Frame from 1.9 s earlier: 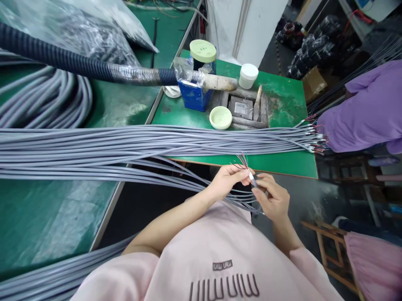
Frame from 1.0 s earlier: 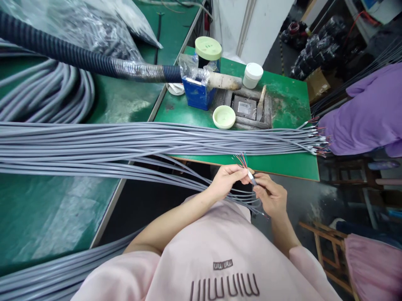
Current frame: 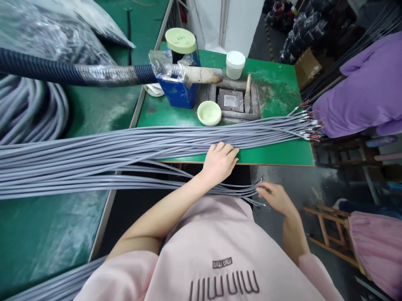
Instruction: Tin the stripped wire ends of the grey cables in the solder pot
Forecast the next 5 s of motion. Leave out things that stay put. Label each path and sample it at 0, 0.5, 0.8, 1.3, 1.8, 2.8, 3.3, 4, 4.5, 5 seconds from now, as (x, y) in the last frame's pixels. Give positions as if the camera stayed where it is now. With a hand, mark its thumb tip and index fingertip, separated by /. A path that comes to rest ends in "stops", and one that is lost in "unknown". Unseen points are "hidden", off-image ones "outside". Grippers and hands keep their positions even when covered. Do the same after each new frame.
grey cable with stripped wire ends: hidden (263, 153) (275, 155) (270, 171) (253, 177) (252, 171) (250, 174) (248, 174) (255, 173) (260, 173)
left hand: (236, 158)/(238, 150) (246, 159)/(243, 155) (253, 162)/(250, 163) (255, 163)/(257, 158) (250, 163)/(245, 162) (244, 163)/(242, 164) (239, 157)/(239, 156) (241, 160)/(239, 159) (242, 159)/(241, 160) (248, 163)/(244, 162)
right hand: (260, 189)/(257, 189) (244, 175)/(239, 172) (299, 151)/(288, 146) (270, 177)/(261, 171) (251, 182)/(244, 177) (250, 174)/(243, 174) (249, 177)/(242, 177) (248, 178)/(241, 179) (249, 175)/(246, 164) (252, 169)/(247, 159)

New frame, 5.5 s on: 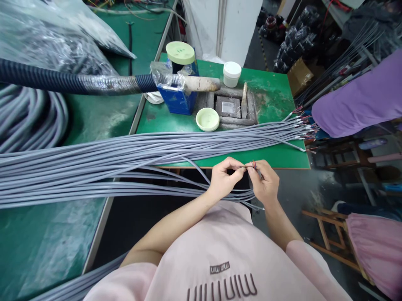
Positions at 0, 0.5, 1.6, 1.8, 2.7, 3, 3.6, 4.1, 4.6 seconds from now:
grey cable with stripped wire ends: (258, 174) (259, 180) (240, 172) (242, 163) (255, 149) (257, 147) (257, 147) (258, 155) (252, 173)
left hand: (246, 169)/(244, 169) (247, 170)/(244, 171) (217, 148)/(217, 150) (218, 149)/(218, 149) (217, 156)/(222, 150) (217, 157)/(222, 152) (217, 158)/(223, 152) (219, 156)/(222, 150) (239, 158)/(238, 154)
right hand: (251, 169)/(246, 168) (253, 170)/(251, 170) (220, 139)/(220, 145) (215, 123)/(220, 131) (229, 96)/(233, 99) (236, 98)/(240, 100) (235, 101)/(238, 101) (236, 118)/(243, 125) (238, 153)/(242, 162)

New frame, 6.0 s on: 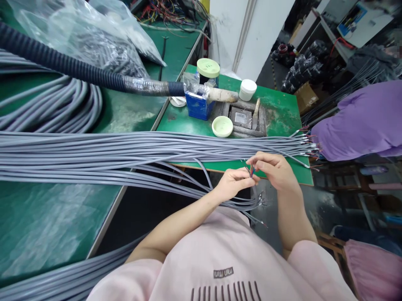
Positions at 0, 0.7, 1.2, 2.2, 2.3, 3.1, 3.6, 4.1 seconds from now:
grey cable with stripped wire ends: (255, 187) (251, 194) (253, 200) (243, 191) (241, 191) (294, 151) (268, 119) (258, 116)
left hand: (256, 182)/(257, 182) (253, 181)/(253, 183) (260, 191)/(258, 190) (242, 173)/(246, 174) (240, 171)/(245, 173) (223, 161)/(227, 158) (211, 153)/(213, 150) (212, 154)/(213, 150)
right hand: (255, 164)/(249, 164) (270, 155)/(270, 157) (250, 164)/(254, 171) (250, 163)/(247, 164) (253, 164)/(250, 163) (277, 137)/(268, 131) (237, 100)/(233, 107) (224, 103)/(225, 110)

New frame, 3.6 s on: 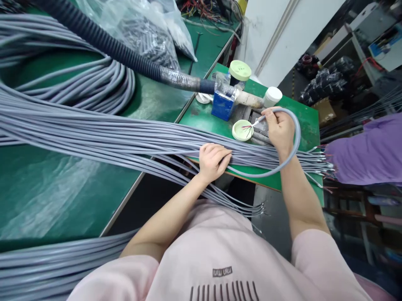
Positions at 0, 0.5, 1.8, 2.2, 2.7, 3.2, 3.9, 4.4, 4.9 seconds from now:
grey cable with stripped wire ends: (297, 134) (283, 128) (293, 117) (305, 121) (262, 189) (262, 201) (266, 203) stops
left hand: (230, 156)/(232, 153) (230, 157)/(232, 154) (227, 156)/(229, 148) (228, 156)/(229, 149) (259, 178)/(262, 191) (264, 181)/(260, 197) (264, 186)/(256, 187) (263, 179)/(256, 178) (261, 176)/(253, 179)
right hand: (269, 110)/(261, 115) (252, 110)/(249, 116) (278, 104)/(275, 111) (286, 106)/(280, 111) (264, 200)/(259, 196) (260, 212)/(259, 205) (263, 197)/(258, 206) (260, 196)/(255, 205) (260, 195)/(255, 205)

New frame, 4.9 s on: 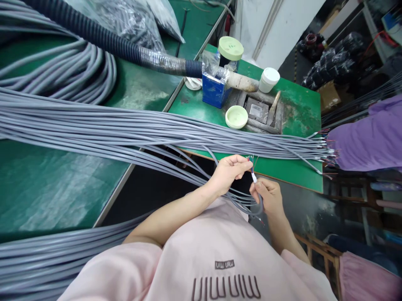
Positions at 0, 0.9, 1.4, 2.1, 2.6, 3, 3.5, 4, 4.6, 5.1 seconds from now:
left hand: (254, 163)/(246, 167) (253, 162)/(247, 167) (251, 163)/(244, 167) (247, 165)/(242, 167) (255, 170)/(250, 171) (256, 167)/(250, 169) (255, 166)/(253, 169) (255, 174)/(254, 169) (252, 161)/(248, 163) (250, 160)/(246, 161)
right hand: (255, 183)/(251, 193) (255, 181)/(251, 192) (254, 181)/(250, 191) (253, 181)/(252, 192) (260, 169)/(256, 174) (257, 172)/(257, 172) (258, 169)/(256, 171) (256, 165)/(256, 168) (252, 162)/(253, 167) (251, 161)/(252, 167)

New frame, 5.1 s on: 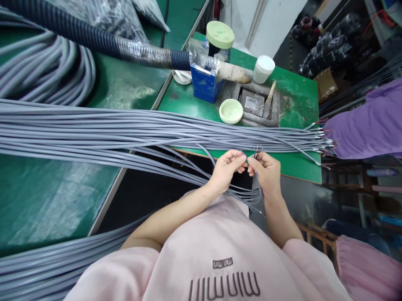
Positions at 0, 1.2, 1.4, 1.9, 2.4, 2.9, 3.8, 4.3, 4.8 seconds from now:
grey cable with stripped wire ends: (258, 182) (256, 182) (256, 182) (257, 181) (257, 181) (256, 181) (262, 176) (271, 144) (272, 138)
right hand: (248, 158)/(250, 163) (246, 156)/(249, 162) (246, 156)/(249, 162) (249, 154)/(250, 159) (249, 154)/(250, 158) (248, 154)/(249, 158) (250, 143)/(252, 147) (235, 111)/(243, 109) (234, 114)/(238, 108)

